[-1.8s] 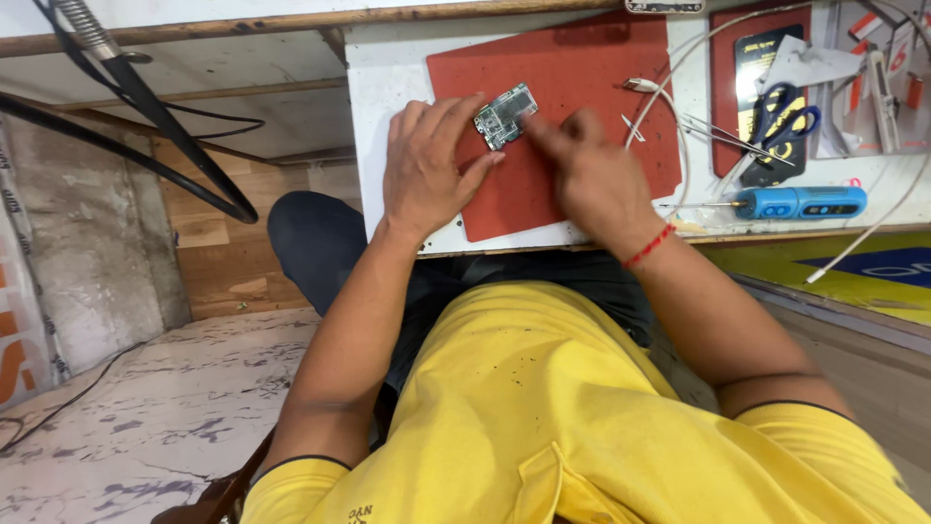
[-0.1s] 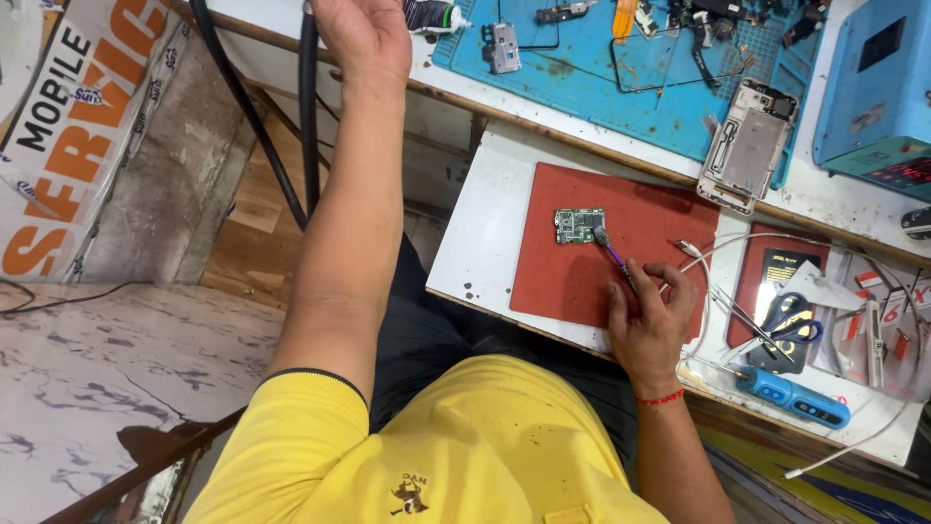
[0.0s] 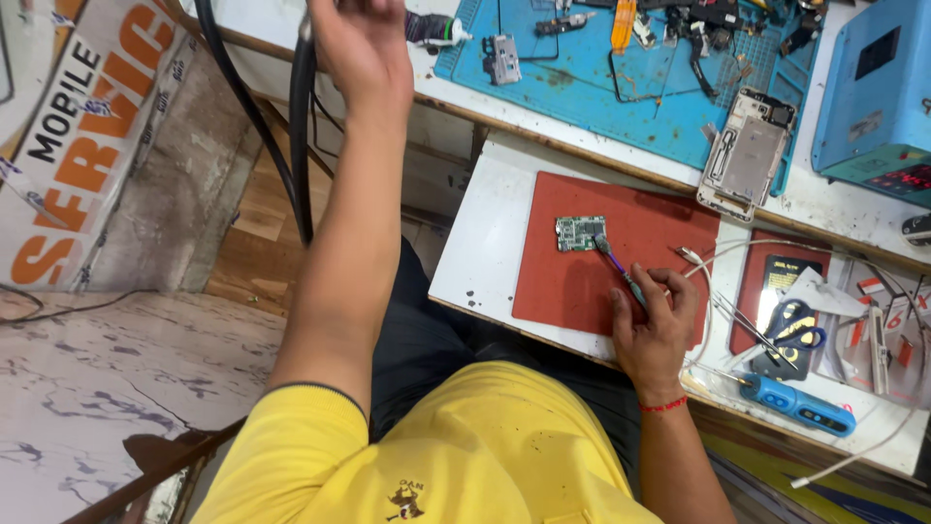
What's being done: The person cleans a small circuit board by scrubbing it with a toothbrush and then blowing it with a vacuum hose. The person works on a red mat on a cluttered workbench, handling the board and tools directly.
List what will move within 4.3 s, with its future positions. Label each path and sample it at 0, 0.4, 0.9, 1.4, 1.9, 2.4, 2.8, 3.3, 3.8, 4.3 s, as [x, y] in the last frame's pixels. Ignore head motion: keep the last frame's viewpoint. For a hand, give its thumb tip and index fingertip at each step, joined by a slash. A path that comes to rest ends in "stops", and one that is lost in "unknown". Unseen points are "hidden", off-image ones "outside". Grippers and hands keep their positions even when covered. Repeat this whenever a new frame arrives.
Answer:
purple and teal toothbrush: [621, 271] [695, 254] [691, 282] stops
black hot-air nozzle with hose: hidden [469, 178] [520, 248] [498, 214] [487, 219] [483, 216] [486, 219] [490, 210] [497, 221] [494, 222]
right hand: [616, 292]/[634, 266] [673, 263]/[690, 237] [531, 296]/[570, 249] [621, 247]/[626, 216] [607, 245]/[608, 217] [605, 239]/[609, 215] stops

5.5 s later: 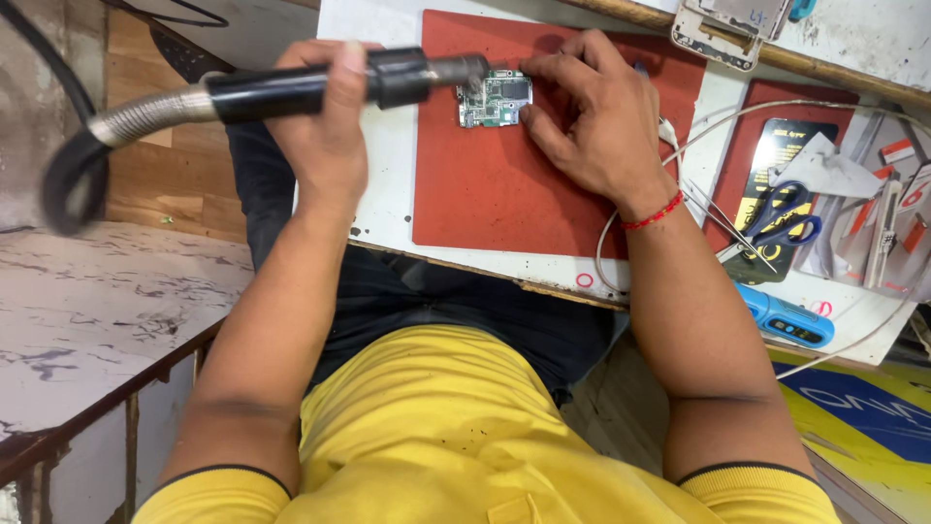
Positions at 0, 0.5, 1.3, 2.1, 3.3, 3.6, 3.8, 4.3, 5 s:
black hot-air nozzle with hose: [308, 90] [338, 97] [326, 93] [347, 112] [352, 108] [337, 100] [335, 103] [344, 99] [338, 94]
left hand: [367, 69]/[366, 74] [378, 66]/[377, 69] [383, 72]/[381, 73] [393, 78]/[389, 81] [395, 78]/[391, 80] [398, 84]/[393, 82] [397, 81]/[393, 79] [403, 82]/[399, 86] [391, 67]/[386, 70]

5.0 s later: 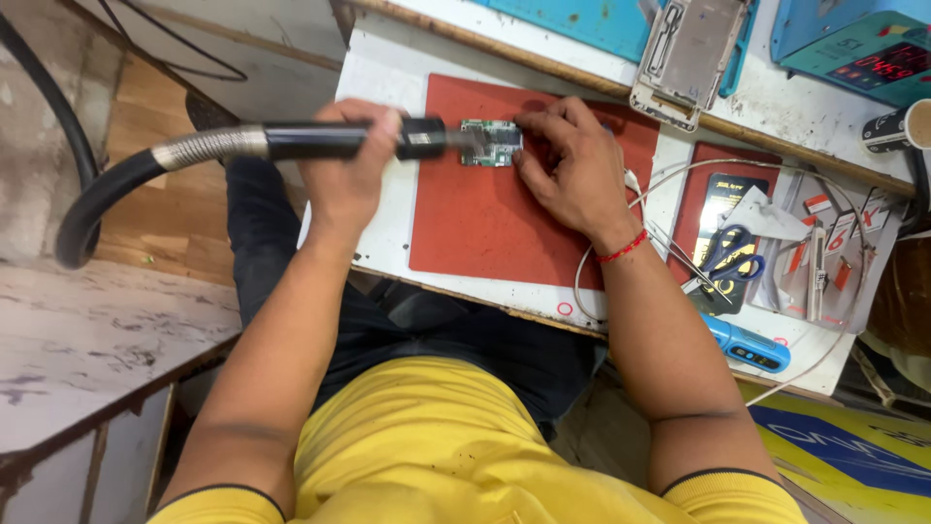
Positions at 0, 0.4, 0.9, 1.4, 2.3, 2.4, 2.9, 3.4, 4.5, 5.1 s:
black hot-air nozzle with hose: [346, 140] [341, 141] [350, 147] [354, 157] [347, 157] [338, 148] [352, 160] [339, 147] [340, 148] [345, 156]

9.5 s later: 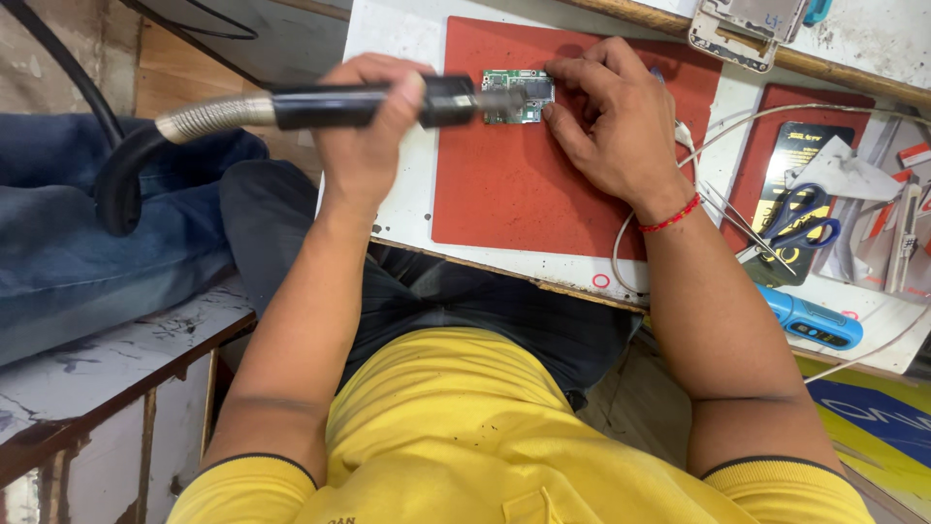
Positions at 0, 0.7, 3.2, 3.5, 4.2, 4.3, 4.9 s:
small green circuit board: [519, 95] [520, 91] [515, 94] [515, 94] [509, 77] [514, 79] [500, 76]
purple and teal toothbrush: [656, 73] [656, 73] [656, 73] [656, 73] [652, 114] [664, 118] [542, 103]
black hot-air nozzle with hose: [364, 105] [370, 118] hidden outside stops
right hand: [549, 109]/[552, 72] [551, 110]/[553, 73] [541, 111]/[581, 47] [546, 111]/[570, 70] [644, 154]/[671, 134] [662, 144]/[681, 134] [572, 163]/[540, 102]

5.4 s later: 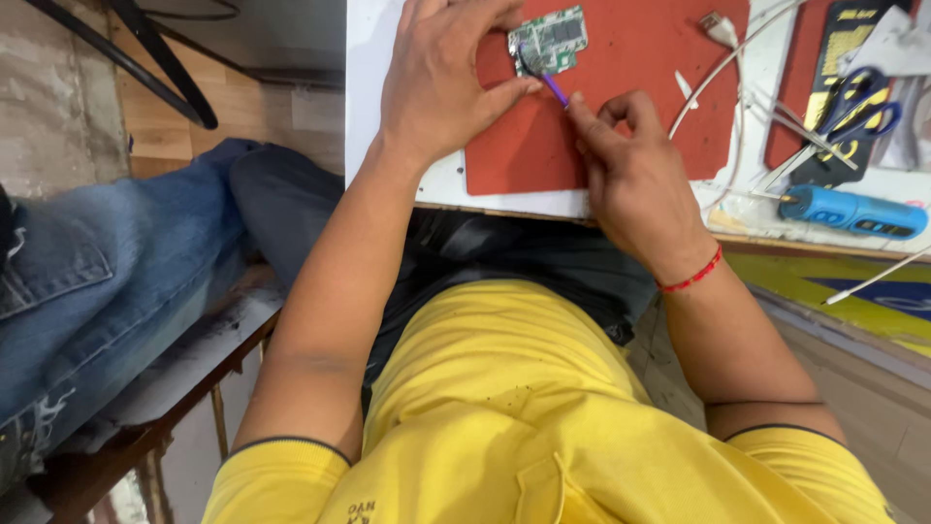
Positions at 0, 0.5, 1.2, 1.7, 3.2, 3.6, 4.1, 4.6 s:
small green circuit board: [548, 41] [551, 42] [545, 48] [540, 61] [534, 60] [531, 66] [534, 62] [535, 57]
purple and teal toothbrush: [563, 99] [567, 81] [582, 88] [602, 76] [581, 114] [593, 70] [540, 100] [534, 99]
left hand: [531, 89]/[515, 17] [533, 86]/[510, 24] [526, 92]/[515, 23] [525, 102]/[512, 33] [521, 106]/[505, 30] stops
right hand: [606, 134]/[585, 88] [610, 127]/[581, 74] [614, 134]/[589, 88] [608, 133]/[590, 87] [609, 148]/[591, 106] [599, 127]/[582, 83] [594, 157]/[560, 95] [595, 130]/[562, 77]

